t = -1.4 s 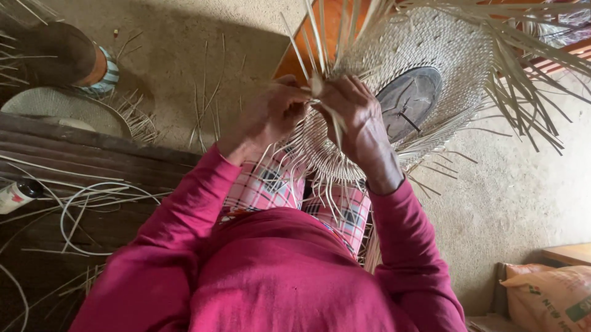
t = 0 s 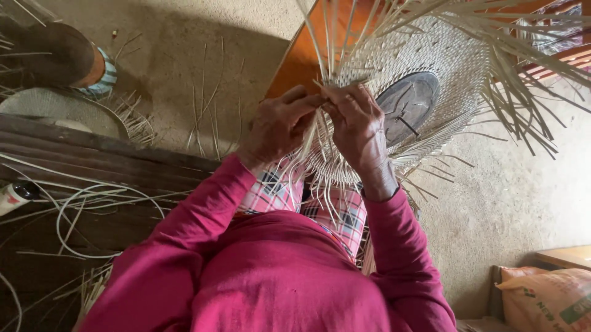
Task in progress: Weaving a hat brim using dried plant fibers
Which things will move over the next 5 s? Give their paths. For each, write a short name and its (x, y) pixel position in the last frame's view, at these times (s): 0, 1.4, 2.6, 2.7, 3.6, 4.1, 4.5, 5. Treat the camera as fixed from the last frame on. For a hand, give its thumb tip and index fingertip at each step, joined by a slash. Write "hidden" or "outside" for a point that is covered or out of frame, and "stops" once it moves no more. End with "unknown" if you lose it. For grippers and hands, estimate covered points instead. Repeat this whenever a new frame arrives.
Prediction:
left hand: (311, 111)/(328, 103) (320, 96)/(308, 109) (311, 105)/(308, 111) (312, 102)/(313, 107) (315, 105)/(314, 104) (323, 100)/(321, 92) (322, 93)/(318, 102) (307, 103)/(303, 116)
right hand: (327, 99)/(326, 94) (307, 118)/(305, 125) (309, 95)/(318, 94) (319, 108)/(315, 105) (318, 87)/(321, 79) (332, 94)/(327, 97) (303, 112)/(297, 121) (312, 120)/(320, 123)

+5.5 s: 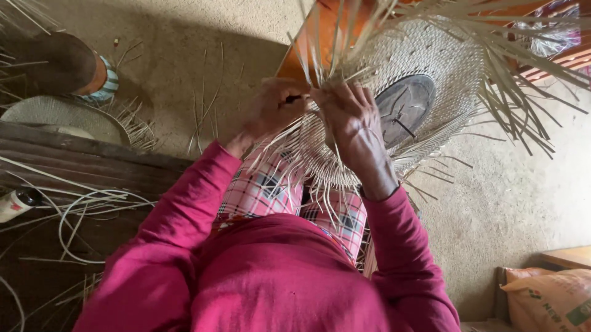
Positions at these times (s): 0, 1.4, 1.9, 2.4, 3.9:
left hand: (304, 101)/(297, 110) (320, 96)/(316, 105) (318, 92)/(312, 81) (310, 104)/(300, 112) (312, 94)/(315, 97)
right hand: (316, 104)/(314, 95) (325, 105)/(322, 105) (328, 97)/(323, 99) (307, 114)/(313, 113) (321, 86)/(325, 91)

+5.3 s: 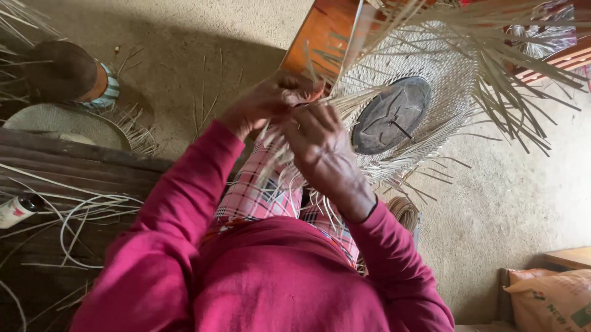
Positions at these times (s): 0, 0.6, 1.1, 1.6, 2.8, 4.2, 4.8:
left hand: (323, 97)/(307, 114) (307, 107)/(295, 116) (313, 106)/(304, 113) (309, 104)/(292, 112) (308, 96)/(308, 103) (325, 94)/(321, 87) (308, 94)/(287, 102)
right hand: (287, 124)/(288, 131) (321, 117)/(323, 116) (311, 112)/(317, 115) (321, 121)/(325, 125) (321, 88)/(318, 96) (329, 93)/(326, 91) (305, 108)/(315, 109)

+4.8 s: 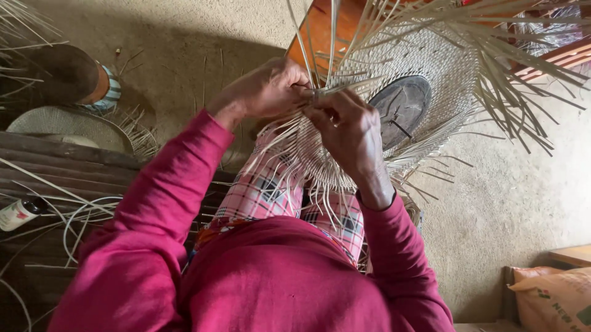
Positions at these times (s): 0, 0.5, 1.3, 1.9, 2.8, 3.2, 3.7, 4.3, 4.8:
left hand: (309, 93)/(288, 102) (312, 95)/(289, 108) (316, 85)/(310, 100) (317, 88)/(311, 96) (324, 101)/(328, 91) (321, 92)/(308, 104) (314, 87)/(291, 99) (309, 87)/(310, 100) (315, 87)/(311, 95)
right hand: (306, 108)/(316, 108) (341, 89)/(338, 100) (320, 91)/(315, 95) (328, 89)/(324, 94) (333, 83)/(323, 82) (291, 114)/(280, 108) (329, 91)/(328, 100) (321, 73)/(324, 85) (329, 76)/(331, 81)

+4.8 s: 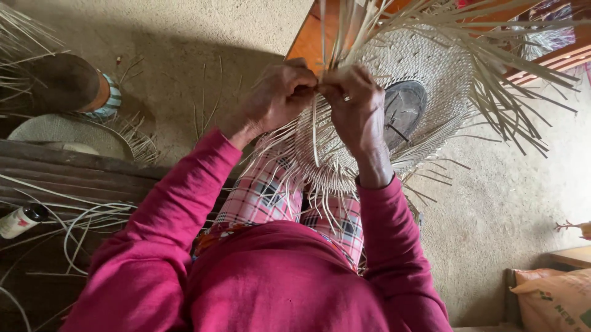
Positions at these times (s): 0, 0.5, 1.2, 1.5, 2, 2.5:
left hand: (314, 93)/(309, 101) (317, 92)/(317, 99) (322, 90)/(318, 92) (316, 95)/(299, 97) (312, 88)/(303, 102) (309, 91)/(308, 100)
right hand: (327, 82)/(329, 87) (331, 82)/(332, 74) (335, 81)/(332, 92) (276, 116)/(278, 112) (341, 86)/(340, 101) (326, 77)/(320, 67)

